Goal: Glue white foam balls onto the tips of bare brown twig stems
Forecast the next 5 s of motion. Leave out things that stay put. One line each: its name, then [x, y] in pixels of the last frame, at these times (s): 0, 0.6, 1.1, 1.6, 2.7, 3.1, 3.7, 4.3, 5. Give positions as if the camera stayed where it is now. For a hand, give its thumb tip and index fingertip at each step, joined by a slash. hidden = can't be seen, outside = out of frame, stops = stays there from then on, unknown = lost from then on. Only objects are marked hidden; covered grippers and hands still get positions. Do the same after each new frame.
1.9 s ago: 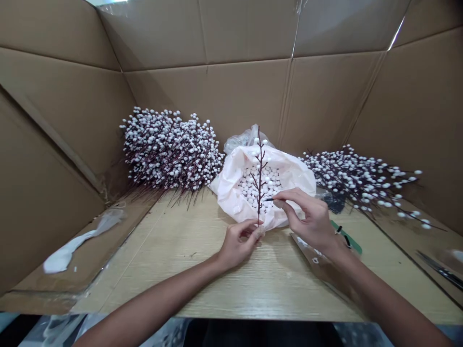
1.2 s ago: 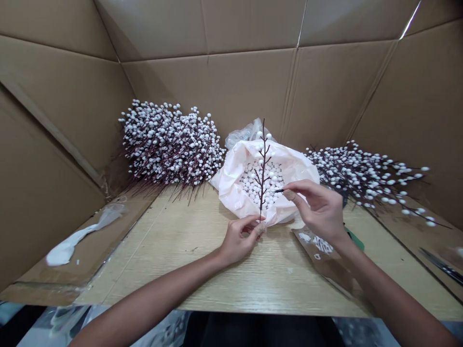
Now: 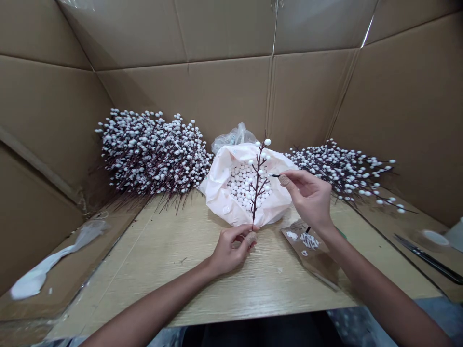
brown twig stem with white balls: [257, 183] [255, 183] [257, 183] [260, 184] [259, 181] [259, 181] [265, 183] stops
small black glue applicator stick: [276, 175] [275, 179] [277, 178] [280, 174] [276, 179] [282, 171] [293, 161] stops
right hand: [281, 180]/[281, 177] [280, 179]/[281, 177] [283, 176]/[282, 174] [287, 174]/[286, 172] [282, 183]/[283, 178] [287, 177]/[290, 170] [297, 169]/[300, 163] stops

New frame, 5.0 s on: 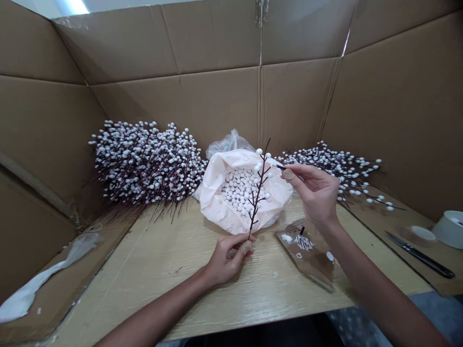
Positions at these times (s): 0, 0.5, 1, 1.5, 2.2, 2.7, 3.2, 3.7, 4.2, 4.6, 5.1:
brown twig stem with white balls: [259, 189] [257, 188] [260, 190] [260, 191] [267, 196] [269, 197] [269, 198] [271, 197] [261, 191] [263, 189] [261, 187]
small black glue applicator stick: [281, 168] [281, 169] [284, 169] [283, 170] [317, 147] [312, 148] [313, 148] [311, 147] [326, 210] [342, 251] [342, 258]
right hand: [284, 175]/[287, 168] [286, 175]/[289, 169] [293, 169]/[294, 165] [290, 170]/[292, 165] [318, 158]/[324, 150] [313, 158]/[316, 151] [314, 158]/[319, 150] [314, 157]/[317, 151] [333, 212]/[329, 209] [349, 250]/[346, 251] [353, 247]/[344, 242]

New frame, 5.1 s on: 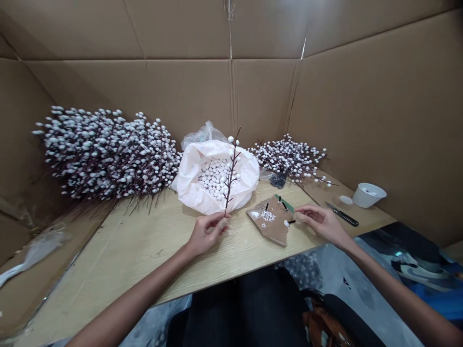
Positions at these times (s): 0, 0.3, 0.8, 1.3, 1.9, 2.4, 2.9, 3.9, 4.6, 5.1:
brown twig stem with white balls: [231, 174] [234, 165] [225, 144] [199, 105] [172, 63] [171, 64] [169, 61] [162, 59] [203, 67] [216, 72]
white foam ball: hidden hidden hidden hidden hidden hidden hidden [218, 133] [224, 117] [224, 122]
left hand: [230, 220]/[231, 220] [239, 220]/[240, 217] [226, 205]/[225, 199] [213, 148]/[209, 148] [196, 126]/[195, 118] [194, 128]/[194, 121] [193, 127]/[194, 121] [187, 125]/[186, 120] [217, 137]/[211, 131] [220, 140]/[219, 134]
right hand: [299, 215]/[295, 213] [259, 215]/[253, 202] [223, 193]/[223, 196] [206, 167]/[204, 164] [215, 176]/[213, 175] [219, 192]/[215, 194] [217, 192]/[217, 191] [217, 137]/[222, 128] [228, 115]/[225, 115] [227, 118]/[228, 123]

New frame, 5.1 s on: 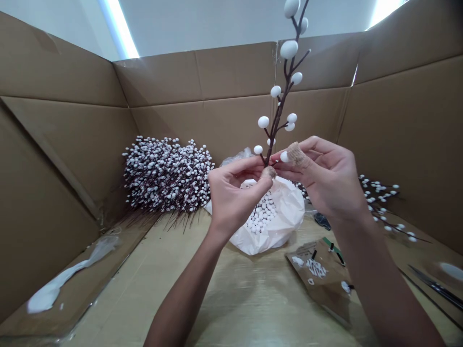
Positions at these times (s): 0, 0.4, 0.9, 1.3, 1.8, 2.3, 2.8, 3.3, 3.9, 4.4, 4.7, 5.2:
brown twig stem with white balls: [280, 108] [283, 111] [279, 112] [277, 109] [271, 105] [270, 104] [274, 108] [273, 107] [240, 128] [229, 139] [212, 147] [216, 151]
white foam ball: [284, 156] [280, 157] [277, 158] [277, 158] [275, 158] [274, 159] [272, 159] [273, 156] [251, 149] hidden hidden hidden
left hand: [275, 172]/[275, 167] [276, 172]/[276, 164] [271, 167]/[270, 159] [271, 165]/[271, 159] [269, 163]/[268, 158] [267, 163]/[268, 157] [268, 164]/[268, 158] [270, 165]/[270, 158] [253, 158]/[248, 153] [217, 152]/[218, 134] [223, 152]/[211, 150] [228, 154]/[220, 147]
right hand: [289, 152]/[288, 157] [284, 156]/[285, 158] [281, 156]/[281, 157] [280, 155]/[282, 158] [275, 156]/[281, 160] [275, 155]/[279, 162] [275, 157]/[280, 164] [276, 153]/[276, 159] [245, 200]/[249, 197] [235, 206]/[242, 206] [226, 213]/[233, 217] [248, 199]/[245, 201]

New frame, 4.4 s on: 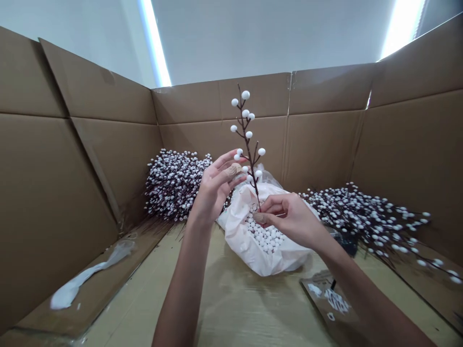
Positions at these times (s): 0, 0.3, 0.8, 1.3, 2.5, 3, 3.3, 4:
brown twig stem with white balls: [250, 156] [235, 163] [238, 166] [244, 171] [272, 179] [272, 182] [271, 180] [267, 179]
white foam ball: hidden hidden hidden hidden [292, 180] [290, 187] [287, 185] [280, 187]
left hand: [240, 168]/[241, 152] [246, 169]/[235, 166] [250, 170]/[242, 163] [254, 177]/[248, 169] [284, 198]/[273, 188] [285, 200]/[274, 191] [285, 198]/[272, 189] [285, 195]/[271, 185]
right hand: [252, 220]/[259, 220] [243, 226]/[249, 230] [265, 213]/[261, 216] [265, 230]/[262, 231] [297, 176]/[299, 182] [291, 185]/[291, 184] [287, 184]/[286, 183] [281, 185]/[282, 185]

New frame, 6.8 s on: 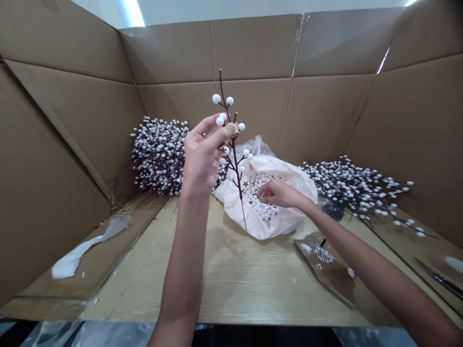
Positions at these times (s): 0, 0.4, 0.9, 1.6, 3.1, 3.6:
brown twig stem with white balls: [234, 149] [239, 154] [245, 163] [255, 162] [258, 170] [267, 173]
white foam ball: [246, 152] [250, 160] [256, 169] [266, 172] hidden hidden
white foam ball: hidden hidden [272, 167] [275, 165] [294, 155] [310, 143]
left hand: [236, 129]/[227, 121] [245, 132]/[241, 124] [255, 137]/[253, 128] [267, 141]/[261, 128] [277, 151]/[270, 137] [290, 155]/[281, 141]
right hand: [262, 201]/[259, 202] [255, 208]/[256, 208] [275, 166]/[267, 164] [278, 162]/[274, 163] [296, 155]/[292, 152] [316, 144]/[313, 138]

